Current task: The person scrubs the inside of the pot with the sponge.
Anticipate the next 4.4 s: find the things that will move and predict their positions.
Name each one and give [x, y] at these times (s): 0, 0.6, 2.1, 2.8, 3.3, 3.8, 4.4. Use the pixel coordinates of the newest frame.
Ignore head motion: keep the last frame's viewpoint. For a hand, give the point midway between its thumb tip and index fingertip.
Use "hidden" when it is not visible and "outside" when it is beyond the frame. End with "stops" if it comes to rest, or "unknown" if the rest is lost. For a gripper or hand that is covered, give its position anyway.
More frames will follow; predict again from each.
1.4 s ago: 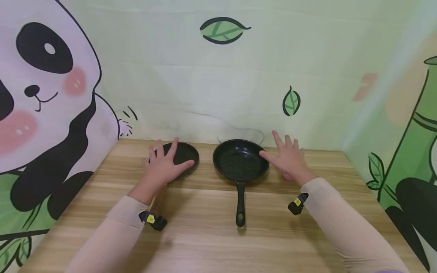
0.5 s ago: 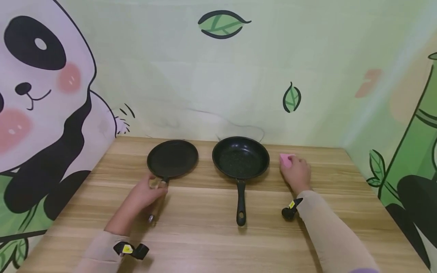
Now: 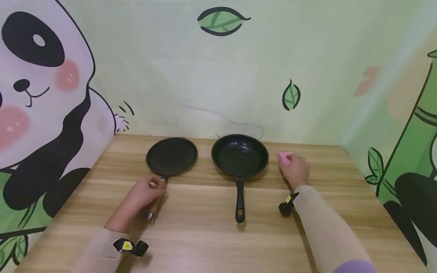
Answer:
pink sponge: [285, 158] [266, 133] [192, 143] [191, 148] [192, 151] [192, 154] [192, 161]
right hand: [277, 156] [260, 135] [193, 145] [190, 149] [193, 153] [195, 154] [191, 160]

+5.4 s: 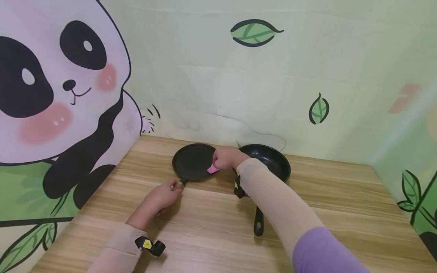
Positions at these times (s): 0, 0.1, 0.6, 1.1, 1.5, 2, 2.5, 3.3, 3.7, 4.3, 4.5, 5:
pink sponge: [213, 168] [214, 167] [214, 171] [208, 175] [203, 175] [191, 173] [186, 169] [186, 170] [184, 167] [191, 171] [191, 170] [185, 163]
right hand: [213, 164] [212, 164] [213, 167] [209, 170] [205, 172] [194, 171] [189, 169] [189, 169] [186, 169] [192, 173] [191, 173] [185, 167]

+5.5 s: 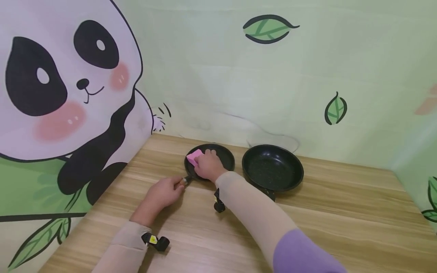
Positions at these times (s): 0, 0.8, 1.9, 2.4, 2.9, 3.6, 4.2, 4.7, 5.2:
pink sponge: [195, 157] [209, 172] [195, 155] [200, 153] [195, 163] [201, 153] [195, 163] [207, 151] [219, 155]
right hand: [196, 163] [211, 174] [195, 160] [199, 158] [197, 165] [202, 159] [198, 161] [210, 150] [218, 153]

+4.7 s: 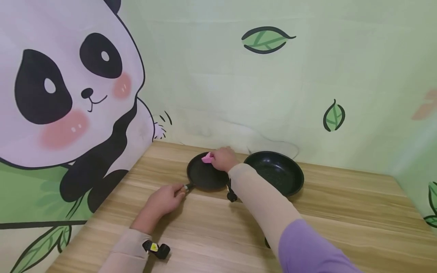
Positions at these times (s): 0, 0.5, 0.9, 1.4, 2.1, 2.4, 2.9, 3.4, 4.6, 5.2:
pink sponge: [208, 158] [219, 161] [226, 168] [224, 178] [227, 172] [224, 180] [209, 183] [193, 171] [220, 176] [214, 161]
right hand: [210, 157] [219, 159] [225, 162] [220, 169] [224, 168] [221, 173] [209, 180] [196, 169] [222, 175] [215, 160]

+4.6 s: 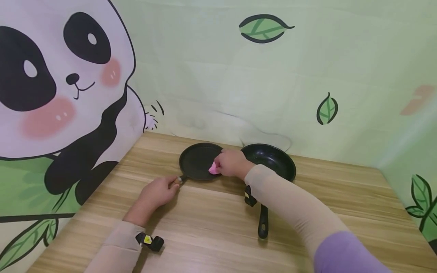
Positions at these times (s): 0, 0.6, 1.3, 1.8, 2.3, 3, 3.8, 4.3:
pink sponge: [214, 168] [208, 153] [188, 162] [187, 157] [204, 152] [192, 167] [201, 162] [187, 159]
right hand: [216, 167] [209, 153] [190, 164] [190, 159] [205, 153] [195, 166] [204, 163] [192, 159]

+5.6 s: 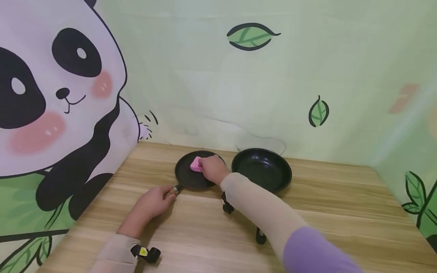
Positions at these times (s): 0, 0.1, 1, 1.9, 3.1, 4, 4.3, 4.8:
pink sponge: [197, 164] [196, 159] [199, 159] [187, 162] [264, 144] [263, 149] [260, 151] [253, 156]
left hand: [175, 191] [175, 191] [175, 192] [177, 191] [184, 192] [235, 183] [253, 192] [253, 198]
right hand: [199, 165] [199, 161] [202, 162] [190, 164] [260, 148] [258, 147] [256, 149] [250, 152]

